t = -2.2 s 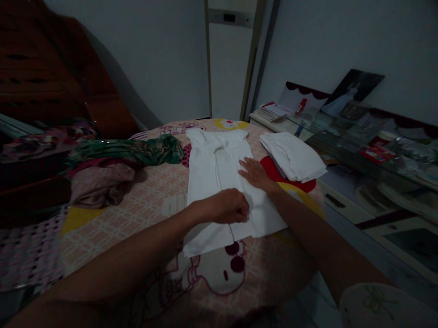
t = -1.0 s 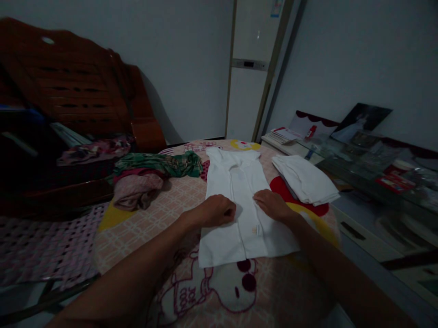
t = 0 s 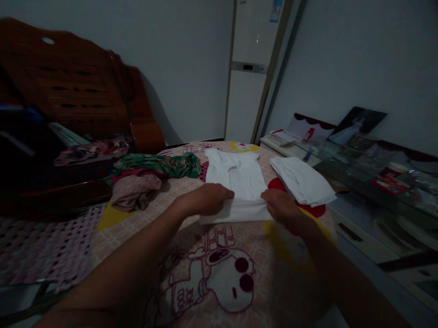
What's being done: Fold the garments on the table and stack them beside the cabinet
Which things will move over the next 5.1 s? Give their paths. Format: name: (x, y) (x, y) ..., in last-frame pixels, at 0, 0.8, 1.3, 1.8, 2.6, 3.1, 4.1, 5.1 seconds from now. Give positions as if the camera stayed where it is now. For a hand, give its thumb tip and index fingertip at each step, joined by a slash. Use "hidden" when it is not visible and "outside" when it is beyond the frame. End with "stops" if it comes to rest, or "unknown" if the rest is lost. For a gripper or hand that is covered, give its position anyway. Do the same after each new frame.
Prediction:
white T-shirt: (237, 187) (234, 188) (237, 227) (237, 219) (236, 216) (236, 215) (234, 220) (235, 219)
left hand: (219, 202)/(229, 200) (215, 212)/(224, 214) (228, 230)/(226, 233) (234, 192)/(234, 187) (229, 191)/(231, 181) (229, 188)/(232, 186) (205, 171)/(208, 168) (202, 168)/(208, 168)
right hand: (270, 203)/(260, 201) (255, 213)/(251, 216) (246, 239)/(244, 240) (243, 174)/(238, 170) (260, 172)/(257, 172) (241, 170)/(238, 172) (244, 184)/(243, 183) (244, 182)/(244, 183)

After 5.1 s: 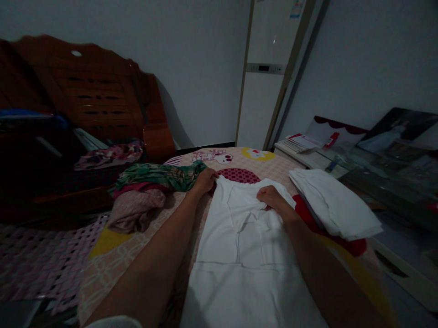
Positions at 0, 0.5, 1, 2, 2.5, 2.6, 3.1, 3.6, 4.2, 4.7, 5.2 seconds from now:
white T-shirt: (248, 248) (247, 249) (247, 249) (248, 250) (248, 250) (248, 251) (248, 250) (249, 252) (248, 256) (249, 257) (248, 252)
left hand: (212, 179)/(218, 179) (217, 175)/(221, 172) (215, 175)/(217, 173) (215, 177)/(215, 179) (216, 176)/(214, 177) (215, 176)/(213, 176) (222, 181)/(224, 180) (231, 195)/(235, 195) (250, 253)/(252, 246) (218, 197)/(226, 194) (220, 196)/(228, 191)
right hand: (258, 199)/(259, 200) (258, 199)/(259, 200) (258, 199)/(259, 200) (254, 199)/(257, 201) (256, 201)/(258, 201) (256, 199)/(257, 199) (252, 198)/(251, 199) (251, 226)/(254, 231) (262, 208)/(261, 212) (242, 245)/(234, 249) (251, 219)/(246, 220)

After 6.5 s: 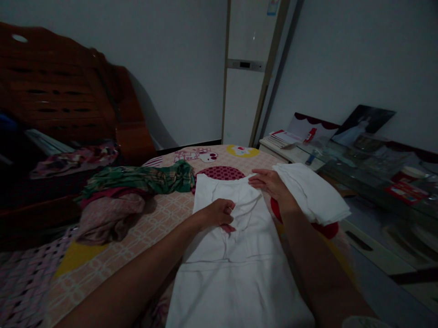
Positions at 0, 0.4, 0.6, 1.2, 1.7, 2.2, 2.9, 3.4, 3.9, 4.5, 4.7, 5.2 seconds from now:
left hand: (239, 225)/(233, 215) (245, 211)/(246, 194) (240, 211)/(249, 202) (230, 192)/(227, 180) (221, 197)/(230, 190) (218, 196)/(223, 191) (216, 194)/(220, 190) (229, 214)/(235, 214) (241, 220)/(246, 222) (234, 211)/(237, 200) (231, 215)/(233, 198) (229, 210)/(232, 197)
right hand: (254, 176)/(252, 173) (260, 177)/(259, 176) (260, 178)/(259, 175) (262, 177)/(256, 172) (259, 178)/(256, 177) (258, 177)/(256, 175) (247, 194)/(244, 186) (242, 199)/(240, 188) (242, 199)/(240, 189) (238, 205)/(240, 188) (238, 206)/(240, 189) (245, 200)/(242, 191)

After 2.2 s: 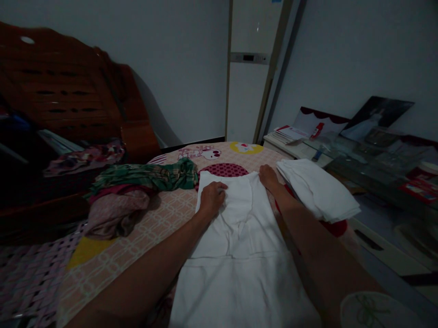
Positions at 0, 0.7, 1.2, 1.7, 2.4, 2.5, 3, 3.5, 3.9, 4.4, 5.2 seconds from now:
white T-shirt: (235, 244) (238, 242) (237, 244) (236, 245) (236, 244) (236, 244) (238, 246) (238, 253) (239, 254) (237, 214) (236, 212)
left hand: (221, 193)/(226, 188) (219, 191)/(223, 187) (233, 211)/(238, 211) (245, 217)/(250, 220) (237, 209)/(240, 197) (235, 213)/(237, 195) (232, 207)/(235, 194) (215, 279)/(220, 259) (220, 278)/(224, 270) (219, 184)/(222, 181) (227, 195)/(230, 183)
right hand: (262, 174)/(259, 172) (251, 191)/(248, 183) (246, 196)/(243, 185) (246, 196)/(244, 186) (242, 202)/(243, 186) (241, 204)/(243, 186) (249, 198)/(245, 188) (271, 266)/(269, 253) (271, 265)/(270, 259) (257, 183)/(254, 181) (245, 191)/(243, 183)

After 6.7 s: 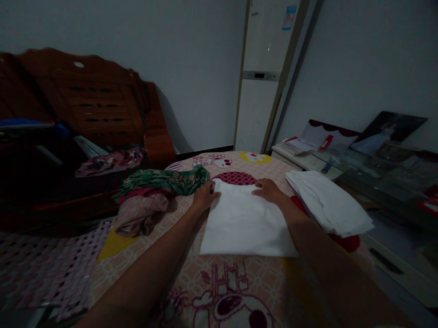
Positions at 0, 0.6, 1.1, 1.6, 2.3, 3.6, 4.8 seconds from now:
white T-shirt: (245, 221) (245, 221) (243, 221) (245, 220) (248, 225) (251, 239) (251, 239)
left hand: (218, 194)/(215, 184) (215, 191)/(217, 178) (216, 192)/(214, 181) (220, 189)/(217, 184) (221, 216)/(226, 213) (244, 228)/(250, 213) (249, 227)/(254, 212)
right hand: (254, 192)/(255, 187) (253, 190)/(250, 187) (254, 187)/(255, 181) (264, 192)/(262, 185) (281, 214)/(270, 209) (252, 217)/(246, 205) (255, 216)/(248, 205)

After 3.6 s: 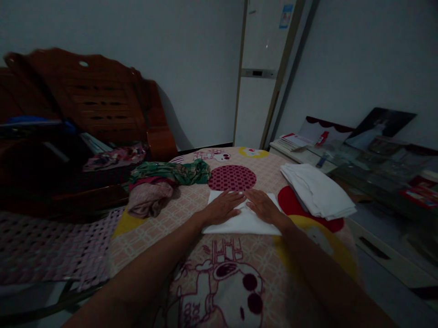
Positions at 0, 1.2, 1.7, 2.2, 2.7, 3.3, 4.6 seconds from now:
left hand: (240, 212)/(246, 200) (245, 212)/(249, 200) (246, 210)/(249, 198) (245, 209)/(248, 199) (245, 209)/(248, 200) (237, 210)/(241, 201) (223, 197)/(219, 196)
right hand: (248, 204)/(242, 194) (251, 203)/(245, 194) (252, 203)/(247, 193) (252, 203)/(246, 193) (252, 203)/(246, 193) (252, 203)/(246, 194) (256, 196)/(249, 192)

